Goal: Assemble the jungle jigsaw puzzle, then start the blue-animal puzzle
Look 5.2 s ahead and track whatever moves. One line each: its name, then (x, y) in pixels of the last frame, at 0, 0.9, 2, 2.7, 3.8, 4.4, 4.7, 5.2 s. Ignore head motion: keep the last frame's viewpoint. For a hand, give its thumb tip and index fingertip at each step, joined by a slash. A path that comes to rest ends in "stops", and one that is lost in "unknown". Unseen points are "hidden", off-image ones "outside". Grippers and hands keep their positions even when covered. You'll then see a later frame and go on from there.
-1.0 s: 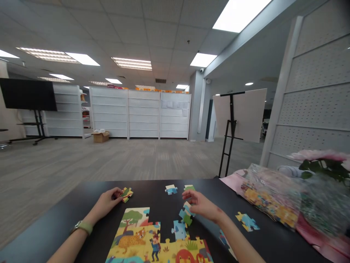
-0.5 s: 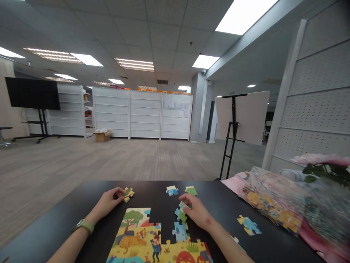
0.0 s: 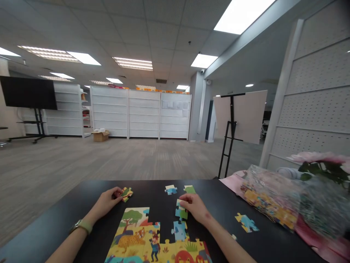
blue and cream puzzle piece: (171, 190) (171, 190) (168, 188) (166, 212) (166, 216) stops
red, blue and cream puzzle piece: (234, 237) (234, 237) (234, 237) (234, 237) (234, 237) (237, 259) (238, 262) (155, 221)
right hand: (179, 203)/(179, 201) (180, 213)/(173, 205) (174, 194)/(169, 188) (170, 218)/(169, 210) (180, 216)/(170, 216) outside/(246, 253) outside/(245, 252) (177, 220)/(175, 204)

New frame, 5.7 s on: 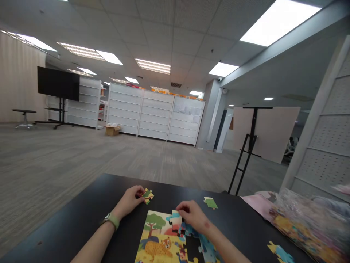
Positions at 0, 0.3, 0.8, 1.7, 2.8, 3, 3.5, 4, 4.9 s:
red, blue and cream puzzle piece: (176, 221) (177, 223) (181, 225) (178, 225) hidden hidden hidden hidden hidden
blue and yellow puzzle piece: (282, 254) (282, 254) (282, 254) (282, 254) (279, 254) (282, 257) outside outside (213, 248)
left hand: (144, 198)/(144, 196) (146, 198)/(144, 196) (147, 200)/(145, 197) (147, 200)/(144, 197) (186, 254)/(189, 234) (183, 252)/(187, 234) (182, 250)/(187, 232) (182, 250)/(186, 227) (180, 234)/(181, 228)
right hand: (180, 211)/(176, 214) (182, 222)/(178, 217) (179, 238)/(178, 218) (183, 217)/(182, 216) outside/(278, 256) outside/(281, 262) outside/(286, 261) outside (215, 255)/(211, 249)

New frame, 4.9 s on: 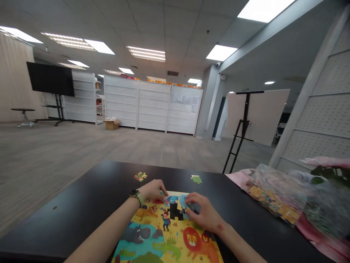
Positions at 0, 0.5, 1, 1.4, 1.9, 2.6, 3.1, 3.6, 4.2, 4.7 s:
blue and yellow puzzle piece: (189, 207) (175, 209) (174, 209) (175, 210) (174, 211) (174, 211) (174, 211) (174, 211) hidden hidden
green corner puzzle piece: (196, 179) (196, 179) (196, 179) (196, 179) (196, 186) (193, 197) (195, 194) (194, 190) stops
yellow, green and red puzzle piece: (141, 176) (141, 176) (141, 176) (141, 176) (142, 179) (139, 178) (161, 180) (200, 200) (201, 208) (198, 209)
left hand: (166, 200)/(167, 196) (163, 197)/(168, 193) (163, 199)/(169, 201) (167, 205)/(168, 206) (150, 176)/(152, 179) (140, 180)/(141, 173) (164, 180)/(162, 174) (181, 195)/(186, 185) (183, 209)/(194, 197) (188, 213)/(197, 211)
right hand: (189, 210)/(186, 207) (182, 216)/(177, 209) (177, 209)/(175, 210) (183, 201)/(177, 199) (199, 191)/(196, 187) (200, 203)/(194, 197) (196, 188)/(190, 185) (203, 201)/(196, 191) (203, 203)/(195, 200) (201, 206)/(195, 200)

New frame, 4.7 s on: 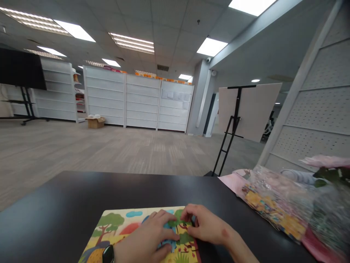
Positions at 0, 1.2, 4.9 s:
yellow, green and red puzzle piece: (186, 235) (83, 180) (83, 180)
clear plastic puzzle bag: (276, 201) (276, 201) (254, 189)
pile of blue-animal puzzle pieces: (273, 213) (273, 213) (251, 200)
left hand: (170, 252)/(183, 246) outside/(178, 233) unknown
right hand: (190, 233)/(183, 224) (192, 240)/(190, 224) (287, 207)/(285, 211)

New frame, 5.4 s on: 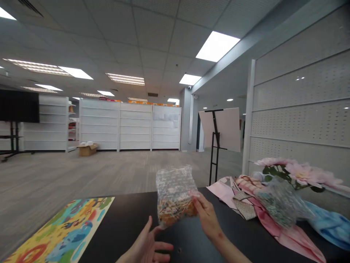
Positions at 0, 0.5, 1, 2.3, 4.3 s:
clear plastic puzzle bag: (176, 196) (165, 199) (158, 211) (164, 201) (237, 202)
pile of blue-animal puzzle pieces: (177, 210) (165, 198) (159, 210) (163, 218) (165, 204)
left hand: (157, 215)/(166, 227) (158, 192)/(157, 185) (154, 198)/(155, 194) (161, 204)/(162, 196) (162, 248)/(165, 217)
right hand: (194, 197)/(186, 194) (173, 188)/(173, 185) (164, 205)/(164, 191) (168, 202)/(173, 185) (232, 195)/(237, 190)

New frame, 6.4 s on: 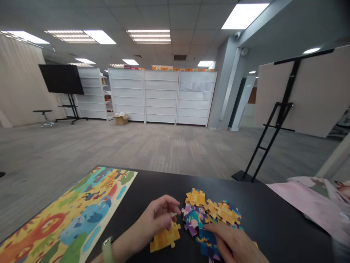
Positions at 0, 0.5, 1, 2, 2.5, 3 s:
yellow-backed teal puzzle piece: (162, 238) (163, 233) (164, 220) hidden hidden hidden
yellow-backed puzzle piece: hidden hidden (177, 249) (180, 254) (185, 234) (197, 248)
dark blue puzzle piece: (208, 243) outside (208, 256) outside outside outside
left hand: (174, 219)/(180, 209) outside/(168, 225) (174, 228)/(175, 223) outside/(186, 248) (188, 235)/(183, 242) outside/(199, 257)
right hand: (218, 237)/(202, 229) outside/(195, 256) outside/(203, 257) outside (197, 262)/outside (213, 230)/(206, 233)

